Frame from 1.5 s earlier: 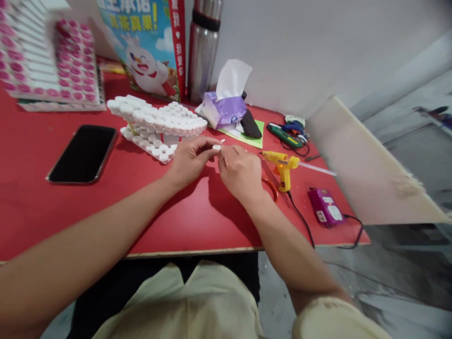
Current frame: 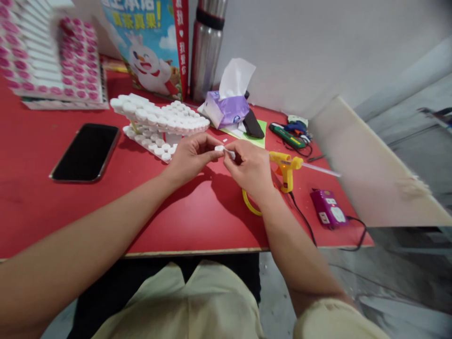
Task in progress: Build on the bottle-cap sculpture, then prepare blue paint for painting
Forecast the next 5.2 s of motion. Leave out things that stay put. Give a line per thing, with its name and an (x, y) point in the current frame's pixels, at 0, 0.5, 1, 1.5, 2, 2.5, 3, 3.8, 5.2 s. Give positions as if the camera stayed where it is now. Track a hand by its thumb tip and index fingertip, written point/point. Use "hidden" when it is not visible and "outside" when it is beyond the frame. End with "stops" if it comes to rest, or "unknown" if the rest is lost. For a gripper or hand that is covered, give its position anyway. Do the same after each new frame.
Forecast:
small white plastic piece: (220, 149) (223, 147) (223, 148) (222, 148) (221, 152) (221, 142) (217, 140) (224, 150) (225, 151)
left hand: (227, 153)/(222, 149) (226, 150)/(225, 146) (226, 150)/(226, 148) (231, 154)/(225, 149) (232, 160)/(224, 151) (225, 146)/(219, 144) (221, 144)/(220, 148) (235, 156)/(227, 152) (231, 152)/(228, 153)
right hand: (225, 152)/(223, 156) (223, 147)/(223, 151) (229, 138)/(228, 150) (227, 151)/(228, 153) (228, 153)/(224, 157) (227, 145)/(223, 154) (221, 150)/(224, 160) (226, 151)/(228, 150) (226, 149)/(230, 152)

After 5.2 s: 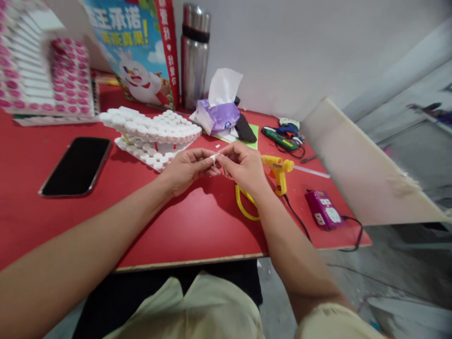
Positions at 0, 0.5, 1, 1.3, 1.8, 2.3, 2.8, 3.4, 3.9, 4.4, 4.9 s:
yellow hot glue gun: (278, 167) (278, 167) (275, 166) (289, 163) (258, 179) (257, 178) (261, 176) (279, 176) (288, 169) (283, 169) (283, 169)
left hand: (220, 158)/(218, 160) (208, 155)/(208, 157) (212, 161)/(214, 160) (219, 162)/(215, 163) (220, 167)/(217, 165) (221, 168)/(218, 167) (222, 168)/(218, 167) (219, 163)/(216, 165) (220, 164)/(216, 165) (221, 164)/(218, 166) (222, 172)/(219, 168)
right hand: (215, 156)/(220, 159) (281, 185)/(294, 205) (266, 175)/(269, 178) (276, 173)/(276, 175) (245, 188)/(242, 194) (244, 188)/(241, 192) (245, 185)/(242, 186) (263, 182)/(262, 187) (274, 174)/(279, 181) (281, 197)/(276, 183) (232, 162)/(226, 160)

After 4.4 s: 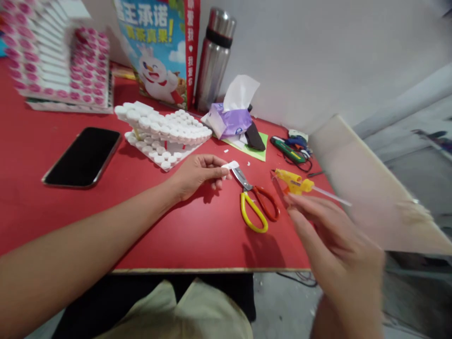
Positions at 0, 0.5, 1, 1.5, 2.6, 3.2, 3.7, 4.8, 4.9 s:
left hand: (233, 171)/(228, 173) (232, 179)/(228, 175) (232, 180)/(229, 176) (234, 178)/(229, 177) (235, 177)/(229, 176) (233, 177)/(228, 174) (237, 180)/(225, 172) (236, 172)/(222, 168) (234, 167)/(220, 165)
right hand: (294, 214)/(290, 199) (243, 171)/(237, 168) (238, 175)/(235, 172) (238, 173)/(233, 172) (241, 174)/(231, 174) (241, 179)/(229, 175) (240, 180)/(226, 175) (230, 185)/(224, 164) (228, 185)/(224, 162)

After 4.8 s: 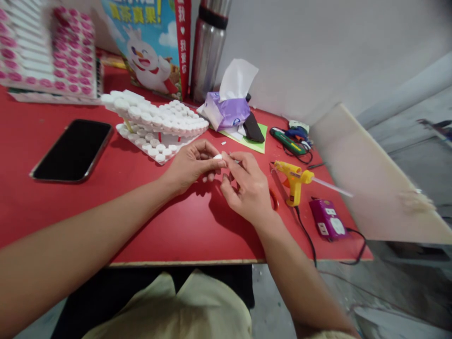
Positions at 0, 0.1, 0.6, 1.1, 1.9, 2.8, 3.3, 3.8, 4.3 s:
small white plastic piece: (218, 157) (218, 155) (217, 152) (215, 157) (218, 162) (221, 160) (226, 163) stops
left hand: (231, 162)/(217, 159) (229, 158)/(216, 156) (224, 149)/(212, 159) (222, 143)/(213, 161) (227, 156)/(212, 165) (224, 157)/(225, 160) (230, 162)/(232, 160) (227, 162)/(224, 165) (232, 164)/(228, 167)
right hand: (226, 176)/(219, 154) (224, 177)/(218, 152) (237, 168)/(230, 145) (221, 176)/(212, 146) (226, 176)/(217, 150) (242, 157)/(238, 167) (237, 160)/(242, 166) (231, 166)/(225, 164) (230, 166)/(229, 167)

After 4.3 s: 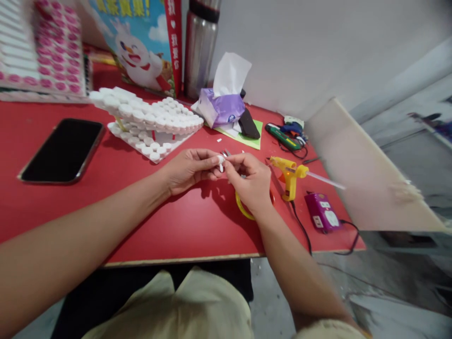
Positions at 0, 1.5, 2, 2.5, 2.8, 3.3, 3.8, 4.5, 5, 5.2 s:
yellow hot glue gun: (289, 170) (289, 170) (289, 170) (289, 170) (289, 170) (299, 166) (265, 175) stops
left hand: (227, 160)/(223, 163) (216, 155)/(216, 158) (219, 155)/(218, 158) (216, 155)/(216, 157) (219, 156)/(219, 158) (219, 156)/(218, 160) stops
right hand: (226, 163)/(225, 164) (244, 154)/(246, 152) (249, 146)/(251, 151) (268, 176)/(261, 170) (287, 184)/(295, 186) (280, 173)/(274, 181) (251, 183)/(250, 202) (252, 183)/(255, 206) stops

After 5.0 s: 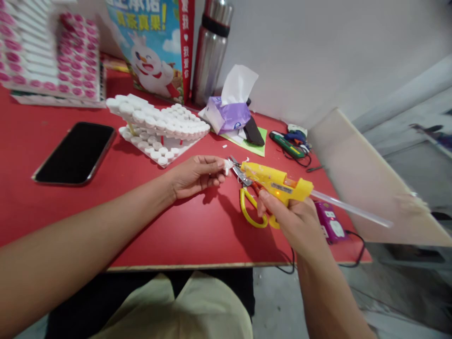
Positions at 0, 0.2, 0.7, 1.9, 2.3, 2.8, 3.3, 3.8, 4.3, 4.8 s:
yellow hot glue gun: (278, 183) (274, 183) (296, 181) stops
left hand: (227, 164)/(226, 168) (227, 165)/(226, 168) (228, 164)/(224, 168) (230, 167)/(230, 168) (227, 168)/(230, 169) (227, 168)/(230, 168) (226, 167)/(228, 170) (226, 166)/(226, 169) (233, 169)/(230, 169) (234, 170)/(226, 175)
right hand: (260, 189)/(263, 213) (259, 190)/(262, 213) (278, 186)/(273, 195) (250, 176)/(239, 155) (239, 175)/(229, 156) (237, 178)/(227, 156) (237, 182)/(226, 158) (231, 184)/(224, 158) (239, 179)/(235, 151) (234, 183)/(225, 162)

